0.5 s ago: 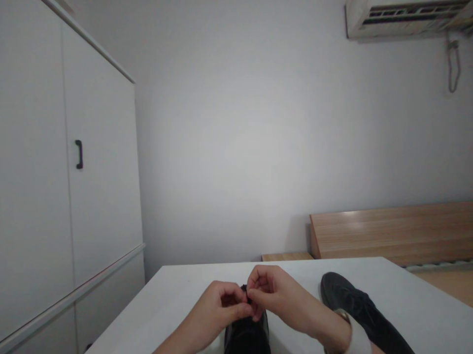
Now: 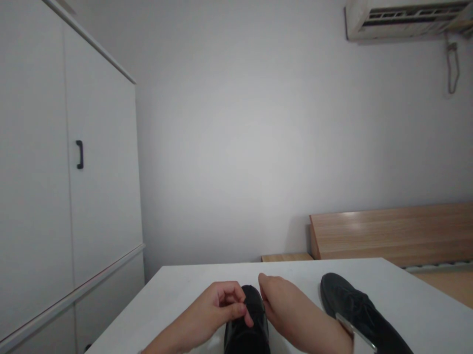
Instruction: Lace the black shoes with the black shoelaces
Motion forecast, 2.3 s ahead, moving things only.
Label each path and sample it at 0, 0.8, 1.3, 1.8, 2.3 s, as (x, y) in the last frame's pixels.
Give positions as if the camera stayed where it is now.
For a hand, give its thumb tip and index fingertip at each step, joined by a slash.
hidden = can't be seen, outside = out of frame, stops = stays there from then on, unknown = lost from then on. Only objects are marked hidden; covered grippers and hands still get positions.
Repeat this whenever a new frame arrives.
left hand: (254, 309)/(246, 313) (259, 305)/(250, 319) (256, 308)/(251, 319) (240, 331)/(246, 316) (236, 316)/(247, 319)
right hand: (269, 301)/(259, 299) (247, 320)/(245, 300) (266, 315)/(253, 322) (258, 305)/(249, 309) (256, 312)/(249, 317)

